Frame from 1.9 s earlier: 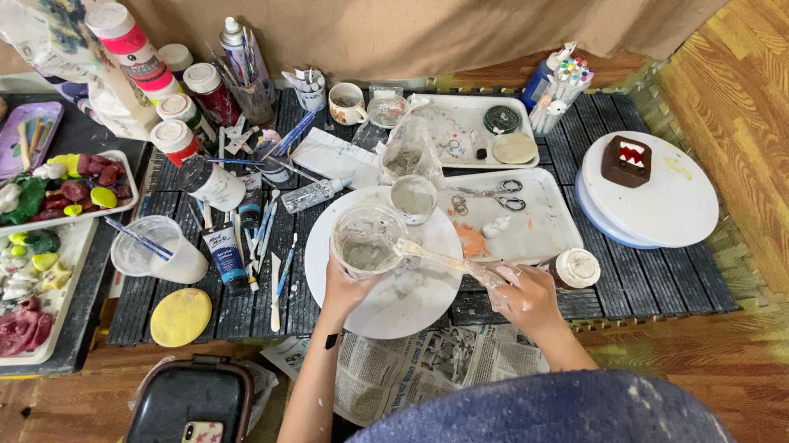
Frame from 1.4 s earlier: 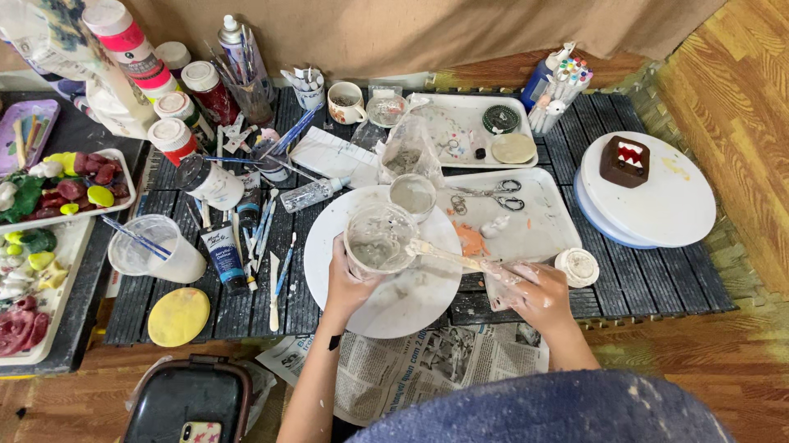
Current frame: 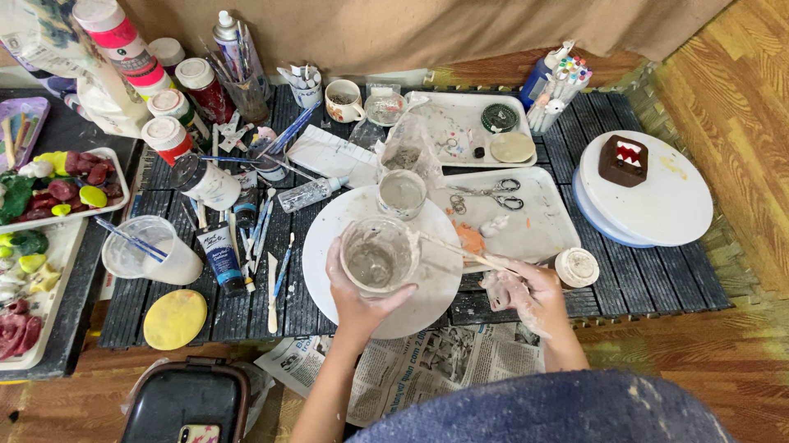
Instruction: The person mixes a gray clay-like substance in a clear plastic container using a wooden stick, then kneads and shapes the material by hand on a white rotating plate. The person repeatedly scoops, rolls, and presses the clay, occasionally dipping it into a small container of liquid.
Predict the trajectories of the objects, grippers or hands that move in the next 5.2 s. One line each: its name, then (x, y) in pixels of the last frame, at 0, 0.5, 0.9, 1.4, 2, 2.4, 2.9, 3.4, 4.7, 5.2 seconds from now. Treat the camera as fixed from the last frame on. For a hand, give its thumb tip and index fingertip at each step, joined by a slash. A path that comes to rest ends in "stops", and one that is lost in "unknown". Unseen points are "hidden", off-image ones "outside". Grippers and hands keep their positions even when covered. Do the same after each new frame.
clear plastic mixing container: (378, 257) (369, 251) (368, 252) (369, 253) (369, 253) (371, 254) (369, 254) (366, 276) (324, 266) (368, 269)
wooden mixing stick: (462, 252) (468, 242) (433, 247) (431, 242) (428, 249) (434, 255) (427, 249) (428, 269) (335, 261) (366, 261)
left hand: (413, 285)/(338, 238) (399, 268)/(350, 247) (397, 271)/(341, 226) (399, 271)/(343, 227) (398, 271)/(342, 226) (398, 272)/(344, 227) (397, 272)/(342, 227) (387, 308)/(298, 242) (331, 256)/(299, 226) (369, 275)/(339, 227)
right hand: (502, 274)/(491, 259) (499, 259)/(484, 243) (469, 271)/(456, 264) (476, 269)/(468, 255) (469, 271)/(462, 263) (471, 273)/(462, 262) (475, 271)/(471, 261) (473, 282)/(472, 270) (384, 287)/(363, 268) (392, 278)/(388, 271)

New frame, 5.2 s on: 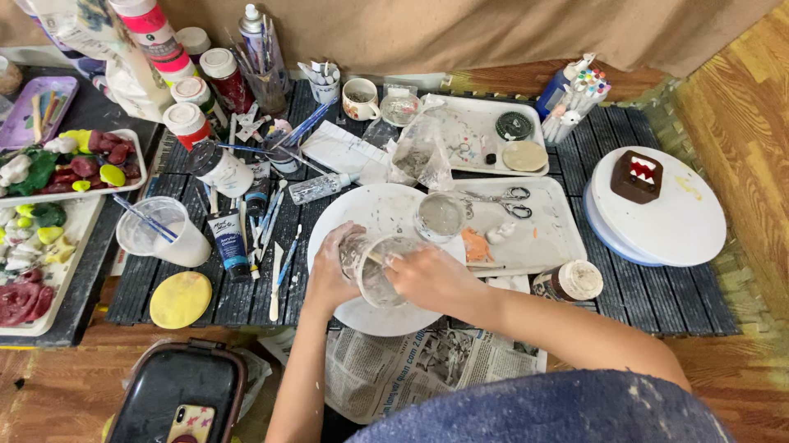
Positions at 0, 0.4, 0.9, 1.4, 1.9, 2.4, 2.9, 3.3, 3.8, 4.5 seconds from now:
clear plastic mixing container: (380, 268) (383, 266) (382, 270) (386, 281) (387, 283) (391, 281) (401, 280) (394, 285) (410, 281) (420, 285)
wooden mixing stick: (378, 260) (387, 274) (388, 266) (402, 285) (394, 281) (396, 287) (414, 298) (385, 304) hidden hidden
left hand: (381, 274)/(354, 224) (382, 279)/(364, 232) (389, 289)/(364, 233) (389, 287)/(371, 239) (390, 289)/(371, 241) (392, 290)/(371, 242) (386, 302)/(377, 247) (392, 288)/(373, 243) (410, 315)/(384, 257) (413, 307)/(395, 261)
right hand: (404, 278)/(400, 271) (414, 288)/(406, 279) (411, 291)/(410, 288) (429, 298)/(417, 292) (419, 287)/(409, 277) (415, 300)/(419, 299) (447, 304)/(437, 300) (403, 313)/(400, 308) (438, 310)/(440, 306) (459, 304)/(458, 299)

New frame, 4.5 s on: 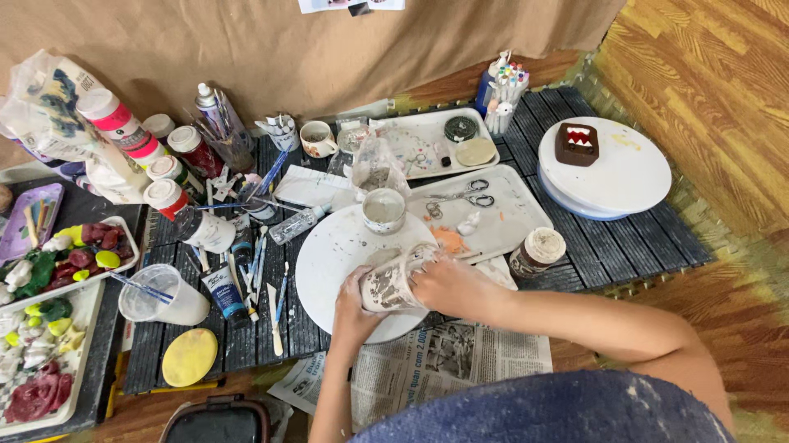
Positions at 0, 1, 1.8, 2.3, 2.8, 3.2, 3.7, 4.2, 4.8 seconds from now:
clear plastic mixing container: (394, 282) (393, 286) (396, 288) (403, 293) (398, 293) (388, 286) (379, 280) (354, 281) (296, 228)
wooden mixing stick: hidden (388, 290) (410, 295) (406, 289) (401, 283) (396, 278) (389, 254) (356, 243) (298, 205)
left hand: (394, 304)/(366, 265) (396, 308)/(367, 260) (396, 315)/(375, 269) (395, 317)/(378, 272) (392, 312)/(373, 273) (390, 316)/(366, 272) (384, 315)/(356, 269) (383, 309)/(352, 274) (337, 262)/(288, 244)
right hand: (430, 288)/(428, 284) (410, 292)/(407, 287) (443, 289)/(444, 284) (425, 298)/(427, 295) (418, 298)/(425, 297) (434, 284)/(433, 270) (452, 262)/(453, 249) (383, 238)/(384, 224) (371, 269)/(374, 237)

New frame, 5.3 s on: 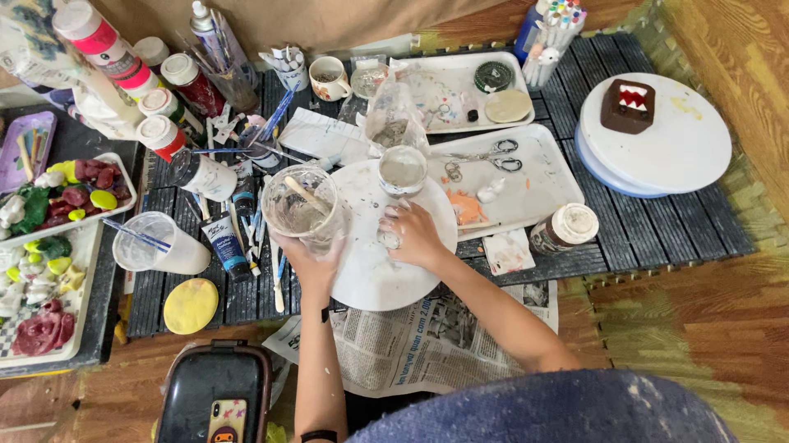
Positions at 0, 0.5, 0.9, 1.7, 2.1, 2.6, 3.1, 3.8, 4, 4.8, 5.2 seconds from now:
gray clay lump: (390, 236) (386, 241) (379, 239) (400, 225) (427, 246) (438, 225) (400, 251) (396, 240) (392, 240) (416, 250) (389, 257)
left hand: (344, 231)/(277, 210) (399, 274)/(369, 241) (401, 244)/(375, 219) (410, 269)/(398, 230) (413, 276)/(416, 258) (394, 255)/(392, 249) (403, 252)/(393, 229) (379, 242)/(385, 242) (373, 240)/(379, 240) (375, 240)/(379, 240) (365, 244)/(370, 233)
right hand: (388, 245)/(383, 225) (385, 258)/(395, 226) (387, 258)/(412, 213) (404, 247)/(407, 240) (435, 262)/(406, 226) (457, 233)/(427, 229) (400, 264)/(397, 241) (398, 245)/(392, 205) (395, 247)/(395, 204) (423, 263)/(410, 224) (378, 261)/(387, 247)

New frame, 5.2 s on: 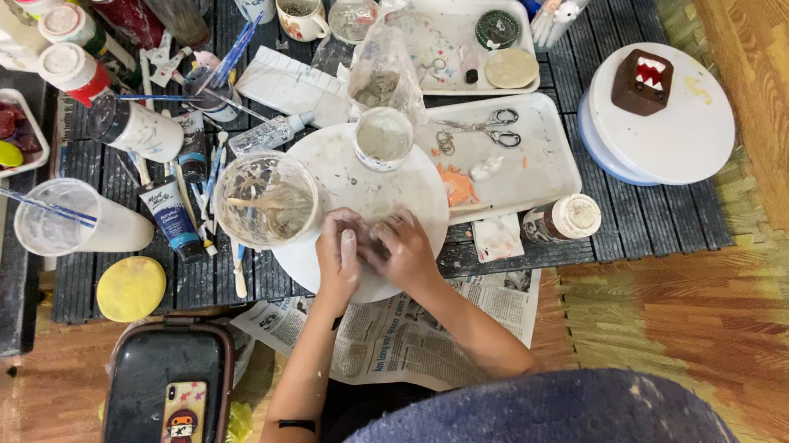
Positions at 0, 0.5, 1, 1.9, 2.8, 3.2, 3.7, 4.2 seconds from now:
gray clay lump: (376, 244) (372, 244) (376, 231) (348, 234) (392, 244) stops
left hand: (349, 229)/(355, 217) (344, 227)/(355, 212) (338, 275)/(336, 253) (316, 286)/(305, 268) (323, 283)/(314, 271) stops
right hand: (363, 247)/(373, 232) (357, 252)/(369, 240) (405, 238)/(412, 217) (325, 245)/(336, 215) (345, 138)/(342, 134) (339, 137)/(339, 132) (370, 201)/(370, 190) (404, 252)/(413, 242)

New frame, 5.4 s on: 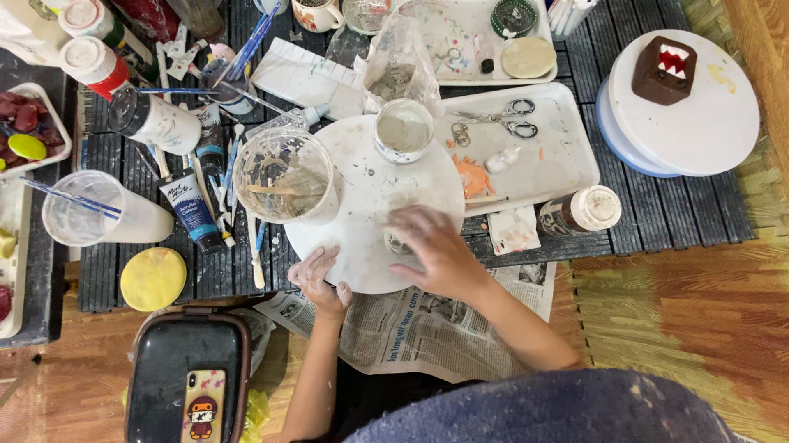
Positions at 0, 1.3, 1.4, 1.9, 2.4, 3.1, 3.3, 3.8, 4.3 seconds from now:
gray clay lump: (401, 239) (402, 231) (394, 229) (377, 230) (403, 237) (430, 221) (420, 224) (417, 222) (429, 221)
right hand: (390, 265)/(384, 225) (393, 264)/(413, 211) (387, 256)/(408, 212) (377, 251)/(375, 217) (392, 268)/(413, 226) (417, 226)/(421, 204) (398, 238)/(417, 205) (406, 216)/(412, 211) (417, 245)/(432, 218)

